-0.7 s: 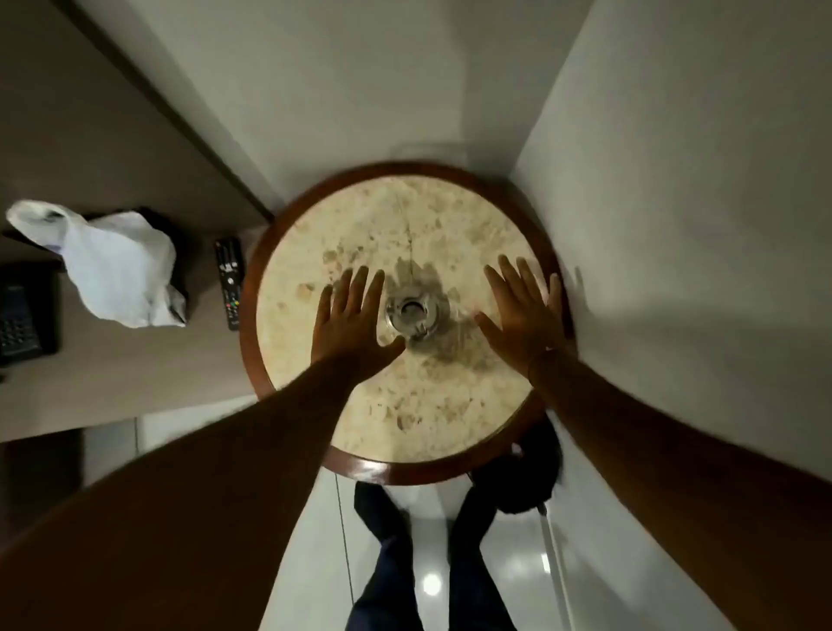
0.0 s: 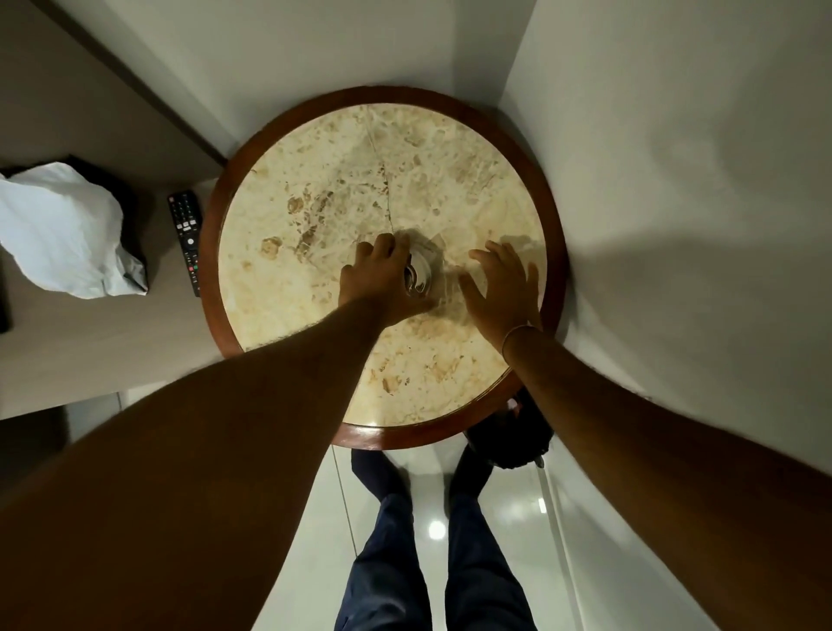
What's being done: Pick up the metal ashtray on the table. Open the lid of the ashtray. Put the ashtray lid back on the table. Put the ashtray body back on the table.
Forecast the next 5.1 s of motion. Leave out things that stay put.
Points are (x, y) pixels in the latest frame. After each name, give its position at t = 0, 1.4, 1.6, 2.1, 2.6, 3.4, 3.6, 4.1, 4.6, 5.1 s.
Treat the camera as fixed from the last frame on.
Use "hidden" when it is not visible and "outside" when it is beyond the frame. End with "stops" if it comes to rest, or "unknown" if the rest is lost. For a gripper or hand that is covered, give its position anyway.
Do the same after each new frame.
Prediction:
ring-shaped metal ashtray lid: (412, 271) hidden hidden hidden (419, 285) (401, 316) (385, 319) (448, 343) (594, 244) (499, 257)
round metal ashtray body: (416, 275) hidden hidden outside (639, 458) (577, 450) (573, 452) (591, 397) (585, 256) (502, 264)

